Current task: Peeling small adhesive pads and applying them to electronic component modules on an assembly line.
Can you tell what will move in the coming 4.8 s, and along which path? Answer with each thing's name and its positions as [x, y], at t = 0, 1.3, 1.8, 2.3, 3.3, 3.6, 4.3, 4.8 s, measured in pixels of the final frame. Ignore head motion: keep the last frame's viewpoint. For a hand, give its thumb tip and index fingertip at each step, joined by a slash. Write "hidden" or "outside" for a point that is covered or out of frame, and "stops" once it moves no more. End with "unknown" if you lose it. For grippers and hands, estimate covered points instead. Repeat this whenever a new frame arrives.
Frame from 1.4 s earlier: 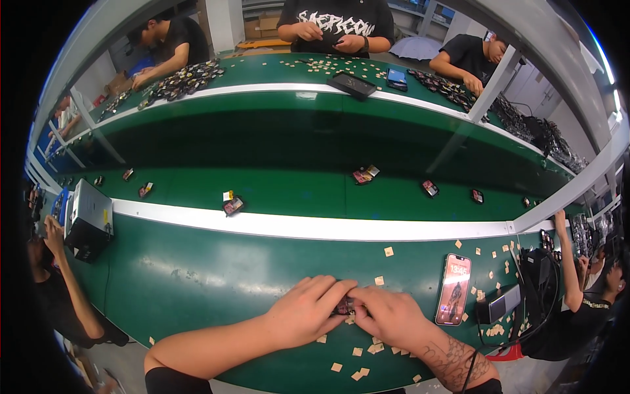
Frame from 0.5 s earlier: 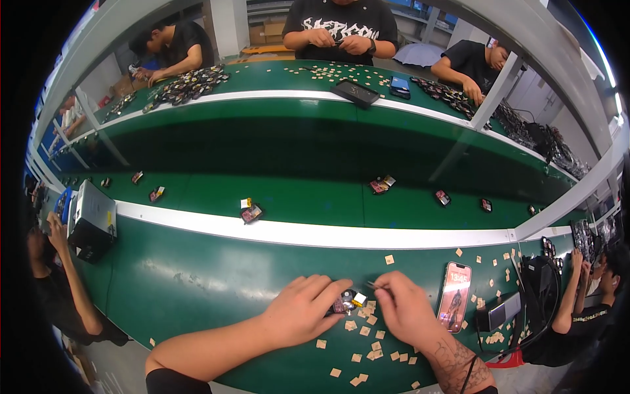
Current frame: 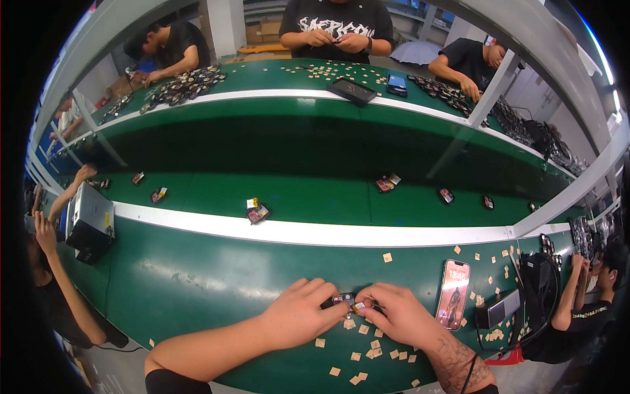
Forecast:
small black electronic module with battery: [346, 303] [343, 310] [338, 293] [378, 260] [440, 198] stops
small black electronic module with battery: [387, 183] [387, 183] [387, 183] [387, 183] [351, 305] [354, 310] [356, 309] [347, 312]
thin metal tweezers: [374, 306] [356, 310] hidden hidden [374, 309] [367, 314] stops
left hand: [336, 319]/[345, 307] [338, 319]/[343, 301] [349, 308]/[348, 293] [395, 191]/[395, 173] [341, 314]/[349, 291] [344, 325]/[358, 298] [342, 325]/[359, 298] [342, 323]/[351, 294]
right hand: [363, 310]/[360, 300] [352, 309]/[347, 302] [355, 300]/[355, 288] [383, 279]/[383, 270] [373, 304]/[367, 300] [368, 318]/[369, 310] [369, 317]/[368, 311] [366, 319]/[361, 308]

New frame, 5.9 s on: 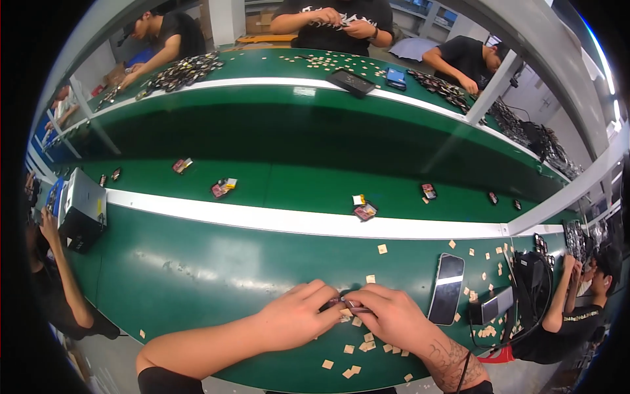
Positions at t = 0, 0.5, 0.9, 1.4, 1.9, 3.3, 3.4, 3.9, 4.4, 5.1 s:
small black electronic module with battery: [340, 302] [339, 309] [334, 312] [349, 307] hidden [404, 187] stops
small black electronic module with battery: [365, 211] [365, 211] [365, 211] [365, 211] [365, 211] [348, 291] [347, 295] [355, 294] [357, 296] [352, 299]
thin metal tweezers: [360, 309] [365, 307] [357, 310] hidden hidden hidden hidden [370, 299] [375, 286] [383, 297]
left hand: [335, 322]/[341, 310] [334, 322]/[335, 307] [334, 321]/[337, 303] [331, 308]/[334, 290] [356, 189]/[358, 173] [348, 310]/[355, 263] [342, 314]/[345, 263] [349, 310]/[364, 269] [350, 312]/[363, 276] [338, 318]/[351, 304]
right hand: [356, 314]/[349, 298] [347, 313]/[345, 300] [344, 310]/[343, 303] [343, 302]/[344, 289] [367, 275]/[370, 261] [376, 287]/[365, 274] [370, 297]/[359, 286] [373, 304]/[371, 298] [377, 293]/[379, 286] [367, 302]/[364, 292]

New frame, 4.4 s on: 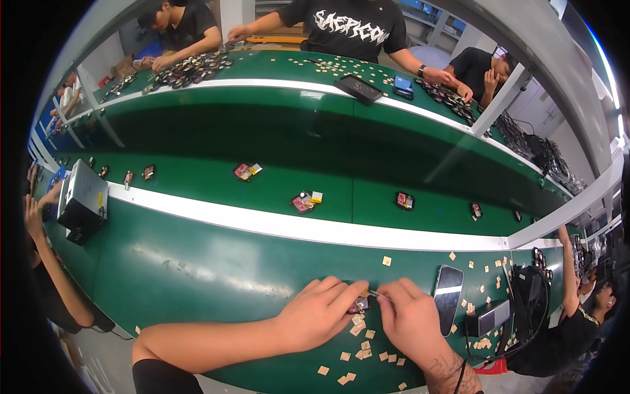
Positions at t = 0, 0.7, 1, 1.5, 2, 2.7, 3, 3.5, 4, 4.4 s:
small black electronic module with battery: [358, 303] [354, 307] [352, 306] [349, 310] [345, 312] [428, 214] [451, 204] stops
small black electronic module with battery: [304, 202] [304, 202] [304, 202] [304, 202] [304, 202] hidden hidden [370, 212] [375, 241] [344, 300]
thin metal tweezers: [377, 295] [384, 305] [372, 308] [374, 307] [365, 305] hidden hidden hidden hidden hidden
left hand: [350, 319]/[366, 285] [338, 324]/[352, 311] [332, 322]/[349, 308] [339, 321]/[348, 305] [338, 321]/[348, 301] [387, 216]/[390, 203] [375, 204]/[379, 179] [360, 222]/[363, 205] [356, 248]/[363, 232] [325, 309]/[338, 288]
right hand: [378, 302]/[381, 295] [367, 310]/[365, 300] [363, 312]/[360, 299] [357, 312]/[356, 299] [353, 305]/[355, 299] [388, 275]/[399, 259] [391, 273]/[390, 268] [386, 272]/[385, 270] [394, 272]/[387, 269] [358, 314]/[345, 307]

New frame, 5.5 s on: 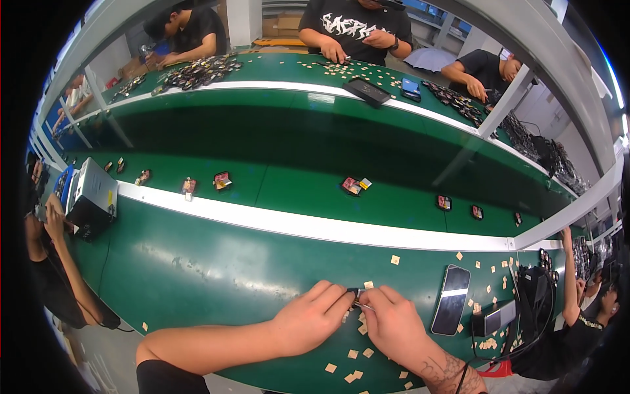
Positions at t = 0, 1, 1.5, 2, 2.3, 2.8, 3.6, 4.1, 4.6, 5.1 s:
small black electronic module with battery: [353, 298] [355, 301] [352, 303] [352, 303] [352, 303] [357, 309] [364, 306] [401, 209] [413, 203] [429, 195]
small black electronic module with battery: [353, 185] [353, 185] [353, 185] [353, 185] [353, 185] [353, 185] [353, 185] [353, 185] [501, 230] [376, 307]
thin metal tweezers: [364, 306] [377, 304] [374, 308] [371, 311] [369, 312] [374, 309] [366, 304] [367, 307] [369, 310] [370, 312]
left hand: [340, 315]/[355, 295] [339, 322]/[353, 308] [337, 324]/[352, 307] [338, 322]/[350, 308] [338, 321]/[348, 307] [336, 321]/[345, 305] [340, 318]/[346, 304] [374, 206]/[372, 197] [407, 227]/[424, 202] [345, 320]/[358, 293]
right hand: [365, 310]/[365, 302] [361, 307]/[360, 297] [362, 312]/[358, 300] [354, 312]/[352, 299] [353, 313]/[351, 302] [365, 303]/[362, 297] [355, 310]/[358, 297] [372, 286]/[376, 279] [396, 277]/[393, 266] [366, 314]/[367, 310]

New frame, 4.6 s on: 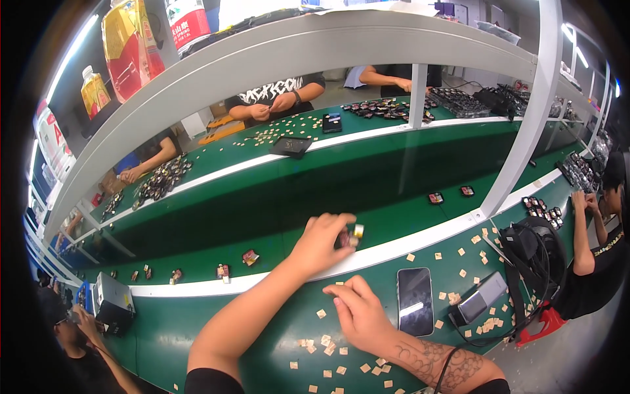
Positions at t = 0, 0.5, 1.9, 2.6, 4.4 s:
small black electronic module with battery: [348, 237] [323, 336] [337, 334] [328, 334] [328, 337]
thin metal tweezers: [330, 334] [331, 335] [328, 337] [326, 317] [368, 327]
left hand: [346, 251]/[349, 224] [314, 347]/[313, 323] [317, 348]/[313, 331] [311, 352]/[318, 339] [312, 348]/[309, 325]
right hand: [333, 301]/[325, 292] [328, 338]/[327, 334] [339, 343]/[332, 335] [340, 326]/[325, 313] [338, 347]/[318, 332]

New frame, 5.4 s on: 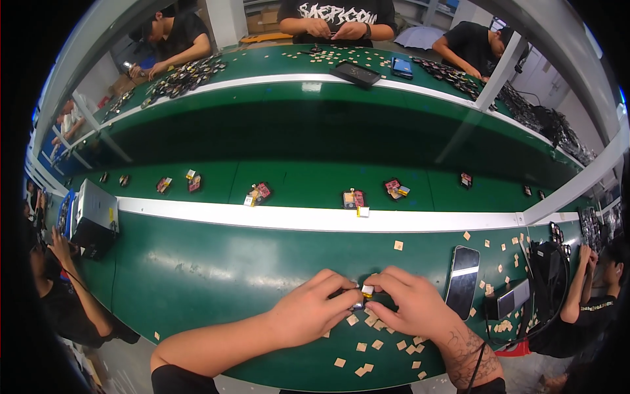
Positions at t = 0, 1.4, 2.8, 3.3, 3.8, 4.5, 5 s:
small black electronic module with battery: [358, 297] [354, 298] [351, 304] [351, 302] [367, 257] [401, 210] [419, 184]
small black electronic module with battery: [395, 189] [395, 189] [395, 189] [395, 189] [395, 189] [454, 193] [440, 224]
left hand: [350, 314]/[360, 297] [345, 317]/[354, 302] [350, 315]/[354, 297] [349, 314]/[353, 294] [362, 273]/[370, 257] [445, 204]/[454, 188] [425, 235]/[427, 216]
right hand: [370, 307]/[370, 289] [370, 304]/[362, 292] [361, 303]/[360, 292] [361, 295]/[359, 288] [385, 274]/[376, 268] [394, 275]/[390, 253] [392, 274]/[384, 258]

